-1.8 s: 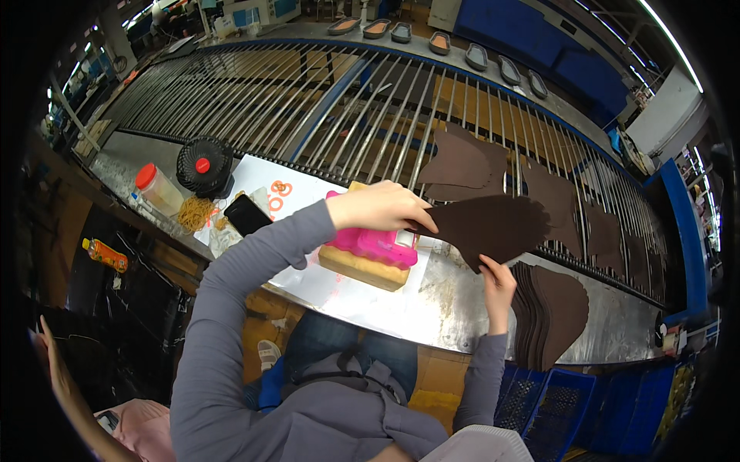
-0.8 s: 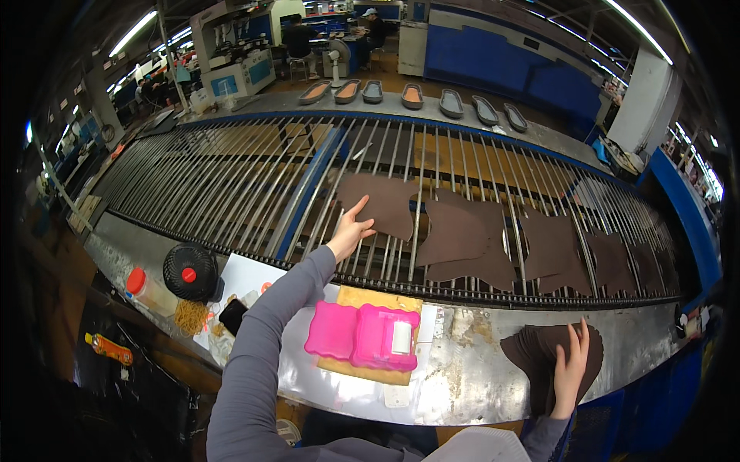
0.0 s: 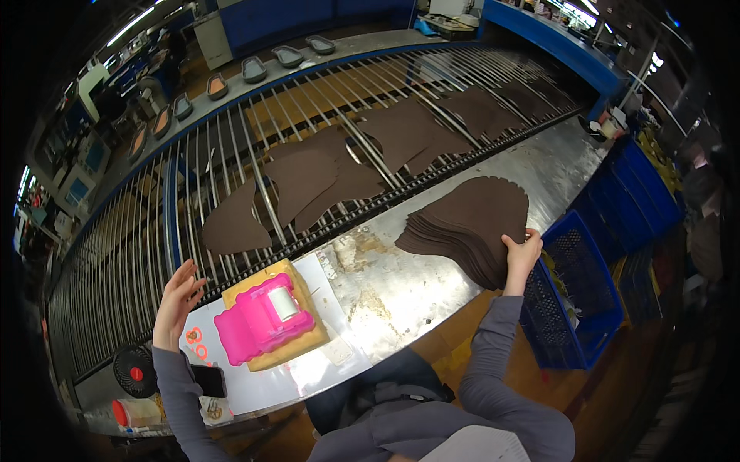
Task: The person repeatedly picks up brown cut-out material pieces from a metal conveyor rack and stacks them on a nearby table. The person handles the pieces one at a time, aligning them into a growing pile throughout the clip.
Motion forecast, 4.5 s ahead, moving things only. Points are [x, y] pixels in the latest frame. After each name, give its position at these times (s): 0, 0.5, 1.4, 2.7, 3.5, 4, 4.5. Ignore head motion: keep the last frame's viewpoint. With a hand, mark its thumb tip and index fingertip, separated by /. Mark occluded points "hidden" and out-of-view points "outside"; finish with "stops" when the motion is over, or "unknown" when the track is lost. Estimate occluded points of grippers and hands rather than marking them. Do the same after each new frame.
brown cut-out piece: [480, 215] [362, 202] [203, 284] [215, 207] [230, 238] stops
brown cut-out piece: hidden hidden [471, 218] [471, 218] [471, 218] [481, 216] [236, 233]
left hand: [190, 276]/[190, 261] [256, 334]/[263, 315] [193, 360]/[192, 339] [198, 241]/[200, 225] [183, 332]/[178, 317] [324, 379]/[329, 372] [225, 334]/[223, 311]
right hand: [506, 236]/[527, 230] [445, 236]/[452, 201] [283, 287]/[256, 282] [278, 201]/[270, 192] [475, 206]/[485, 192] [510, 241]/[525, 230] [377, 245]/[377, 204]

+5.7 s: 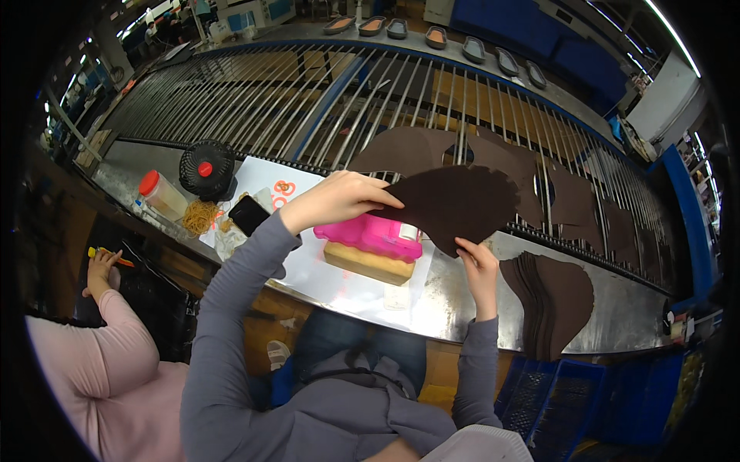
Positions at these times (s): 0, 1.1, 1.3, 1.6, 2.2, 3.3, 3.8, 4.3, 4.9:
brown cut-out piece: [453, 203] [424, 89] [414, 122] [428, 139] hidden hidden hidden hidden hidden
brown cut-out piece: [565, 298] [565, 298] [565, 298] [565, 298] [565, 298] hidden [410, 121] [357, 165] [379, 135]
left hand: [374, 206]/[398, 202] [409, 52]/[424, 47] [330, 103]/[340, 96] [309, 188]/[319, 178] [320, 254]/[323, 213] [127, 457]/outside [258, 221]/[268, 204] [369, 347]/[328, 229] [295, 200]/[320, 183]
right hand: [460, 252]/[459, 239] [455, 113]/[453, 102] [431, 140]/[431, 129] [452, 155]/[457, 153] [560, 295]/[577, 293] [516, 175]/[529, 157] [524, 180]/[559, 131] [461, 173]/[437, 160] [437, 206]/[424, 167]

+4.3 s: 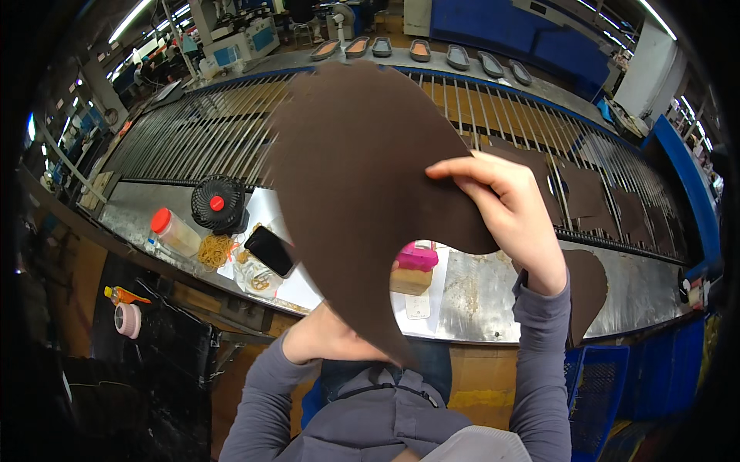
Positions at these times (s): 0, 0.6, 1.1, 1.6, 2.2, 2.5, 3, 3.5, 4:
brown cut-out piece: [368, 185] [383, 154] [368, 167] [434, 190] [531, 244] [539, 187] [421, 142] [432, 168] [430, 165]
left hand: [400, 354]/[354, 245] [313, 224]/[334, 205] [290, 221]/[307, 204] [343, 223]/[364, 212] [444, 240]/[468, 241] [452, 162]/[472, 167] [400, 112]/[400, 116] [417, 144]/[418, 148] [356, 250]/[358, 182]
right hand: [465, 179]/[442, 170] [445, 213]/[429, 179] [418, 220]/[402, 196] [458, 235]/[453, 215] [542, 277]/[541, 266] [559, 234]/[558, 215] [430, 164]/[434, 145] [437, 183]/[442, 172] [440, 274]/[450, 197]

